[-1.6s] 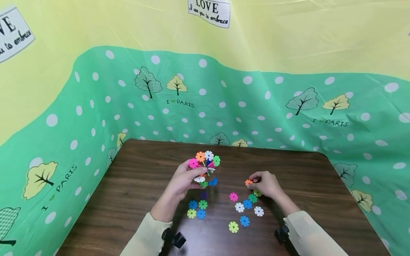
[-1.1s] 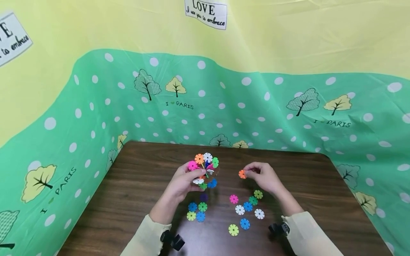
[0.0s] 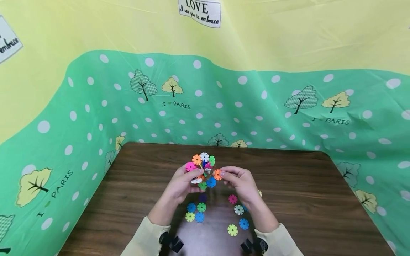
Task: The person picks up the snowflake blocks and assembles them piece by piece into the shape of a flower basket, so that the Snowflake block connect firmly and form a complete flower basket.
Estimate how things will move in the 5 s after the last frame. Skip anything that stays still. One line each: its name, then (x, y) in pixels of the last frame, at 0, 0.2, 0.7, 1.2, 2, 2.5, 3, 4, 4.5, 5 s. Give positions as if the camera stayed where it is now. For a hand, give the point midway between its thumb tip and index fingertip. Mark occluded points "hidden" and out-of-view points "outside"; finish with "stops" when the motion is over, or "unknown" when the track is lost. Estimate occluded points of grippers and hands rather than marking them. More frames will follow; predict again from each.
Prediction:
orange snowflake block: (218, 174) (217, 174) (216, 178) (217, 178) (218, 179) (217, 178) (214, 182) (211, 186) (209, 186) (208, 185)
yellow-green snowflake block: (260, 193) (260, 193) (260, 193) (260, 193) (260, 193) (260, 193) (260, 193) (256, 193) (241, 181) (219, 181)
left hand: (209, 168) (208, 168) (209, 171) (211, 172) (215, 175) (207, 166) stops
right hand: (226, 173) (227, 173) (223, 177) (223, 179) (225, 176) (224, 177) (222, 180) (264, 194) (248, 180) (228, 180)

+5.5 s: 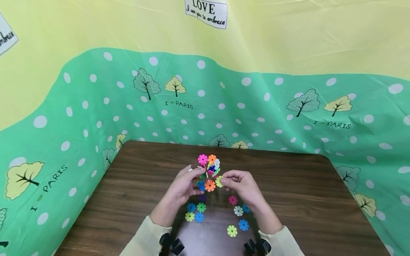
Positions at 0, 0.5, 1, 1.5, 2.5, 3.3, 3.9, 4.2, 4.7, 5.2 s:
orange snowflake block: (210, 186) (212, 188) (211, 189) (207, 186) (202, 186) (202, 185) (202, 186) (203, 187) stops
yellow-green snowflake block: (220, 181) (220, 183) (218, 184) (216, 182) (212, 184) (212, 184) (212, 184) (212, 186) (212, 190) (211, 190)
pink snowflake block: (233, 200) (233, 200) (233, 200) (233, 200) (233, 200) (233, 197) (220, 178) (220, 179) (219, 184) (218, 184)
right hand: (227, 180) (227, 180) (224, 182) (225, 181) (241, 192) (241, 197) (228, 178) (227, 178) (226, 181) (225, 181)

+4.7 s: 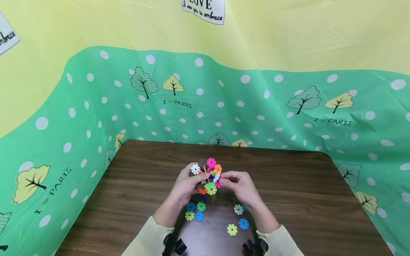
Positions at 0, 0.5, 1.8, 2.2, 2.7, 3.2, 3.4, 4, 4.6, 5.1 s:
orange snowflake block: (202, 190) (201, 189) (197, 190) (197, 190) (197, 191) (194, 184) hidden hidden hidden hidden
yellow-green snowflake block: (211, 190) (210, 190) (206, 193) (206, 193) (207, 193) (202, 189) stops
pink snowflake block: (218, 183) (218, 183) (216, 188) (216, 189) (216, 189) (212, 189) stops
white snowflake block: (238, 209) (238, 209) (238, 208) (238, 204) (230, 184) (220, 181) (221, 181) (223, 180) (219, 183) (218, 185)
right hand: (226, 180) (225, 181) (246, 207) (244, 205) (234, 186) (225, 185) stops

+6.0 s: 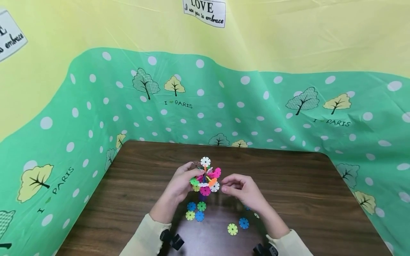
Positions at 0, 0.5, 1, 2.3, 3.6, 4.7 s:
dark green snowflake block: hidden (252, 200) (253, 196) (221, 178) (222, 179) (223, 183)
right hand: (229, 188) (254, 193) (260, 198) (230, 178) (228, 178) (232, 170)

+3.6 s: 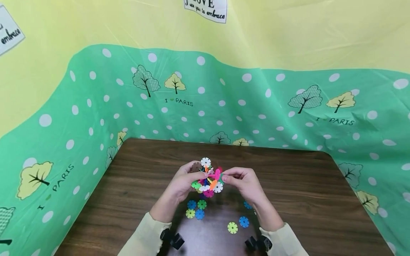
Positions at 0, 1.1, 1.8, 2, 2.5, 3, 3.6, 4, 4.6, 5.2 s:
multicolored snowflake block basket assembly: (207, 178) (209, 179) (225, 178) (234, 180) (254, 183) (255, 185) (254, 184) (258, 182) stops
pink snowflake block: (209, 193) (209, 195) (223, 192) (233, 193) (253, 192) stops
left hand: (213, 171) (214, 169) (216, 168) (225, 170) (248, 172) (251, 174) (246, 172) (221, 172) (209, 192) (208, 195)
right hand: (229, 177) (232, 169) (243, 171) (252, 170) (270, 173) (272, 177) (272, 175) (272, 169) (233, 191) (210, 209)

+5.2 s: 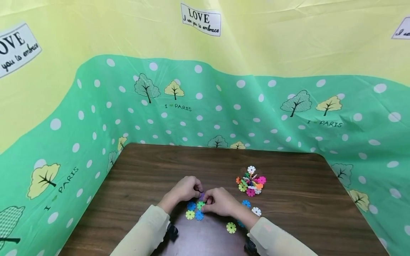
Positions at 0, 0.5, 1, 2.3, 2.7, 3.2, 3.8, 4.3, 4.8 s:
purple snowflake block: (202, 196) (201, 193) (202, 176) (209, 174) (212, 175) (210, 179) (203, 175) (206, 174) (206, 172)
light green snowflake block: (201, 206) (201, 206) (208, 199) (216, 173) (217, 174) (215, 178) (208, 168) (210, 170) (212, 171)
blue snowflake block: (199, 215) (199, 215) (199, 215) (199, 215) (199, 215) (199, 215) (199, 215) (199, 215) (203, 204)
left hand: (207, 196) (204, 193) (208, 177) (214, 174) (217, 176) (217, 178) (208, 171) (214, 171) (215, 173)
right hand: (209, 208) (209, 207) (213, 200) (224, 174) (224, 175) (221, 179) (212, 192) (205, 217) (213, 205)

